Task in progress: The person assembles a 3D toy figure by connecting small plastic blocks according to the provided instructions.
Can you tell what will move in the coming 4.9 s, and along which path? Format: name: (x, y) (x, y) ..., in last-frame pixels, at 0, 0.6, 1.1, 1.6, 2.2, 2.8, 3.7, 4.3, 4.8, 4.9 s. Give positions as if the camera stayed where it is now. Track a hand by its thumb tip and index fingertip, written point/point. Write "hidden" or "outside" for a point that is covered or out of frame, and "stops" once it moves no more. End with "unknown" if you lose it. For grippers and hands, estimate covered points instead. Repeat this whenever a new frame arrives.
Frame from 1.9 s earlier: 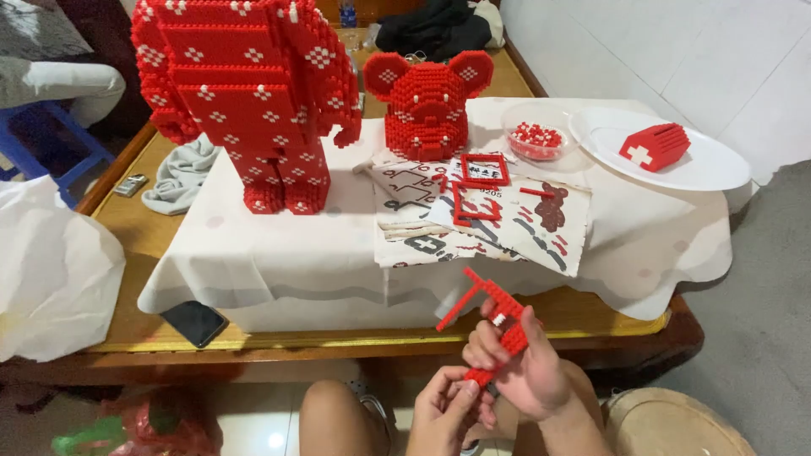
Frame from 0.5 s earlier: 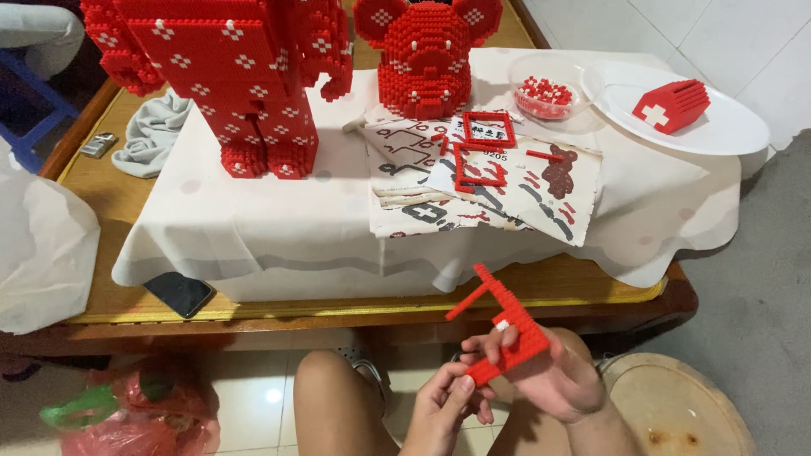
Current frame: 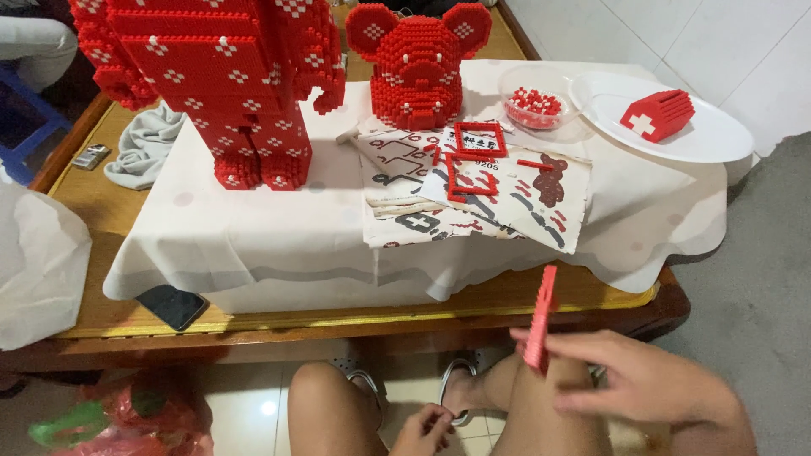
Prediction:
thick red block assembly with white patch: (541, 319) (489, 361) (424, 414) (455, 406) (487, 387) (474, 378) (478, 385) (503, 382) (499, 393) (498, 392)
left hand: (448, 416)/(453, 421) (428, 367)/(452, 365) (380, 357)/(422, 391) (415, 342)/(454, 373) (457, 374)/(463, 375) (440, 379)/(451, 347) (445, 375)/(443, 356) (468, 384)/(465, 373) (461, 382)/(462, 370) (456, 381)/(458, 367)
right hand: (552, 405)/(514, 353) (506, 415)/(496, 407) outside/(433, 445) (444, 446)/(435, 410) (469, 418)/(482, 413) (496, 397)/(462, 372) (474, 433)/(456, 383) (498, 397)/(482, 426) (505, 365)/(488, 438) (503, 365)/(480, 434)

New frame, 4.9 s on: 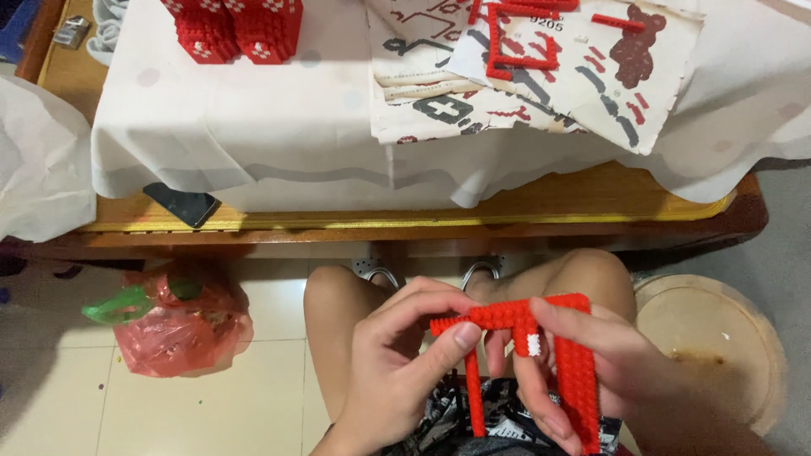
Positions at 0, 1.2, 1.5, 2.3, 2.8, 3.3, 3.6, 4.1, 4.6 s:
thick red block assembly with white patch: (525, 339) (525, 346) (523, 327) (441, 106) (396, 89) (330, 112) (371, 42) (368, 73) (386, 46)
thin red open block frame: (522, 38) (522, 38) (522, 38) (522, 38) (522, 38) (522, 38) (522, 38) (520, 38) (579, 4)
left hand: (473, 328)/(476, 309) (464, 321)/(473, 308) (484, 319)/(479, 305) (469, 124)/(468, 148) (385, 103)/(399, 112) (298, 119)/(295, 107) (329, 50)/(317, 60) (328, 72)/(318, 87) (341, 64)/(334, 52)
right hand: (535, 304)/(497, 376) (571, 306)/(478, 394) (519, 330)/(502, 359) (546, 167)/(598, 164) (526, 75)/(532, 75) (644, 21)/(638, 6) (694, 4)/outside (535, 66)/(534, 48) (599, 36)/(589, 4)

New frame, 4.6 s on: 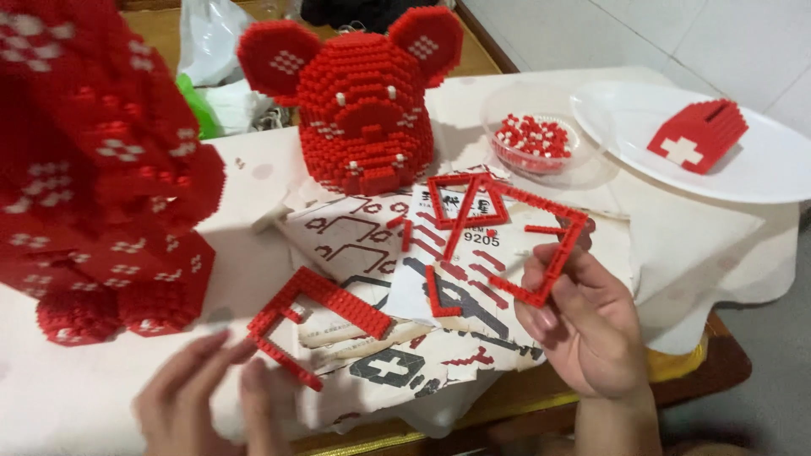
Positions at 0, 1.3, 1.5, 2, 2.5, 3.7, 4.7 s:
thin red open block frame: (520, 238) (432, 337) (429, 328) (445, 365) (442, 375) (448, 385) (479, 267)
small red block piece: hidden (445, 387) (442, 375) (446, 398) (451, 402) (458, 394) (345, 414)
left hand: (250, 355)/(241, 338) (376, 369)/(392, 372) (377, 379)/(391, 375) (457, 410)/(440, 398) (460, 414)/(456, 406) (445, 401)/(439, 384) (356, 424)/(345, 422)
right hand: (556, 286)/(535, 256) (493, 358)/(460, 337) (464, 374)/(442, 330) (471, 395)/(470, 361) (474, 397)/(473, 378) (475, 404)/(467, 387) (509, 305)/(510, 267)

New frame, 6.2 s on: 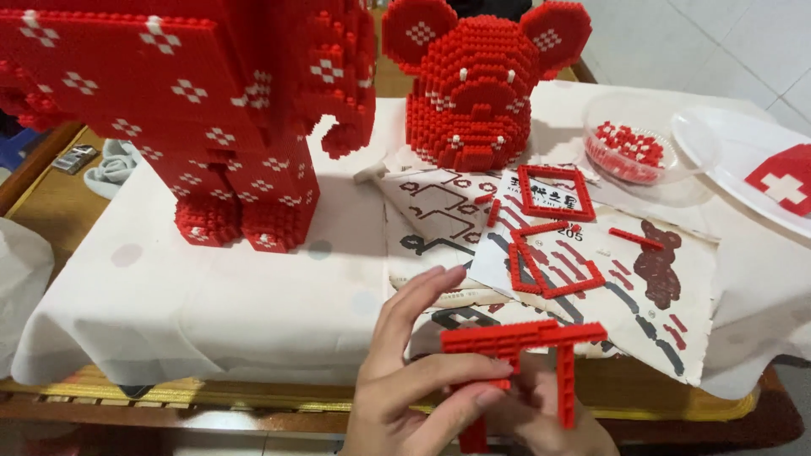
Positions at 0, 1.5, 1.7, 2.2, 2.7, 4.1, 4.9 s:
thick red block assembly with white patch: (517, 361) (513, 378) (511, 378) (518, 385) stops
small red block piece: (502, 383) (552, 383) (551, 382) (563, 384) hidden hidden hidden
left hand: (494, 381)/(502, 365) (548, 386)/(549, 373) (548, 388)/(547, 373) (543, 378)/(556, 351) (534, 379)/(531, 330) (536, 379)/(535, 333) (537, 380)/(537, 333)
right hand: (472, 391)/(447, 347) (557, 400)/(547, 393) (548, 386)/(555, 388) (565, 392)/(569, 388) (566, 379)/(574, 373) (567, 393)/(565, 381) (574, 389)/(563, 381)

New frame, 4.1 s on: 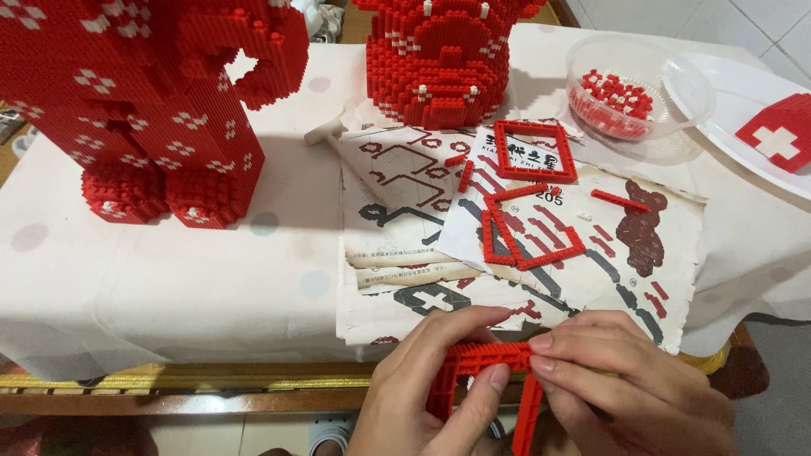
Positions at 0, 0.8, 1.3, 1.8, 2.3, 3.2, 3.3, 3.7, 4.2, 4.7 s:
thick red block assembly with white patch: (487, 372) (487, 375) (485, 371) (477, 368) (499, 362) (519, 380) (518, 380) (523, 391) (529, 417) (543, 400)
left hand: (501, 369)/(502, 316) (503, 370)/(504, 316) (500, 368)/(505, 318) (490, 363)/(494, 320) (505, 362)/(505, 316) (521, 366)/(533, 357) (521, 365)/(537, 360) (549, 388)/(565, 377) (562, 430)/(584, 410) (550, 411)/(568, 385)
right hand: (536, 381)/(534, 368) (544, 376)/(532, 368) (541, 373)/(528, 365) (516, 367)/(512, 360) (532, 359)/(528, 351) (551, 393)/(557, 384) (555, 391)/(560, 385) (547, 404)/(576, 360) (572, 440)/(547, 387) (548, 418)/(537, 372)

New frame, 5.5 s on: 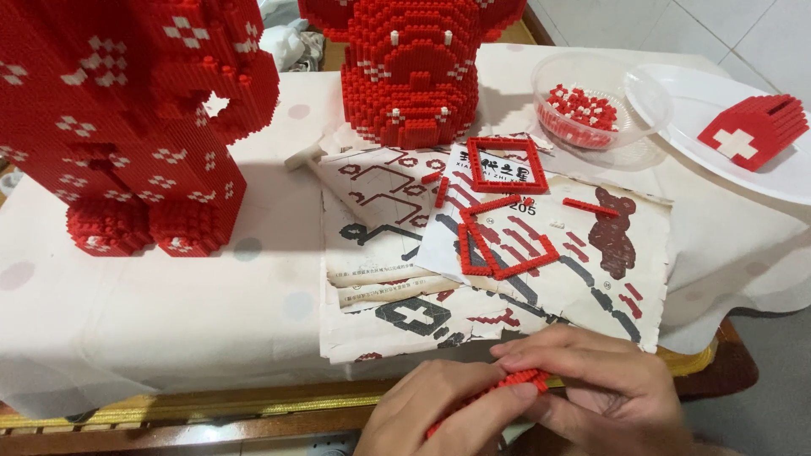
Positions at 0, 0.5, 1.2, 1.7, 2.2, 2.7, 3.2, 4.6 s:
thick red block assembly with white patch: (497, 394) (509, 383) (471, 385) (475, 387) (474, 388) (477, 390) (479, 391) (505, 389)
left hand: (523, 399)/(537, 375) (514, 380)/(516, 365) (484, 383)/(473, 330) (486, 385)/(473, 328) (489, 387)/(474, 329) (490, 387)/(478, 331) (493, 388)/(481, 332) (507, 376)/(517, 348)
right hand: (519, 404)/(507, 368) (515, 391)/(501, 343) (510, 363)/(511, 355) (530, 385)/(520, 361) (524, 383)/(518, 370) (523, 380)/(517, 367) (534, 385)/(522, 369) (526, 392)/(530, 391)

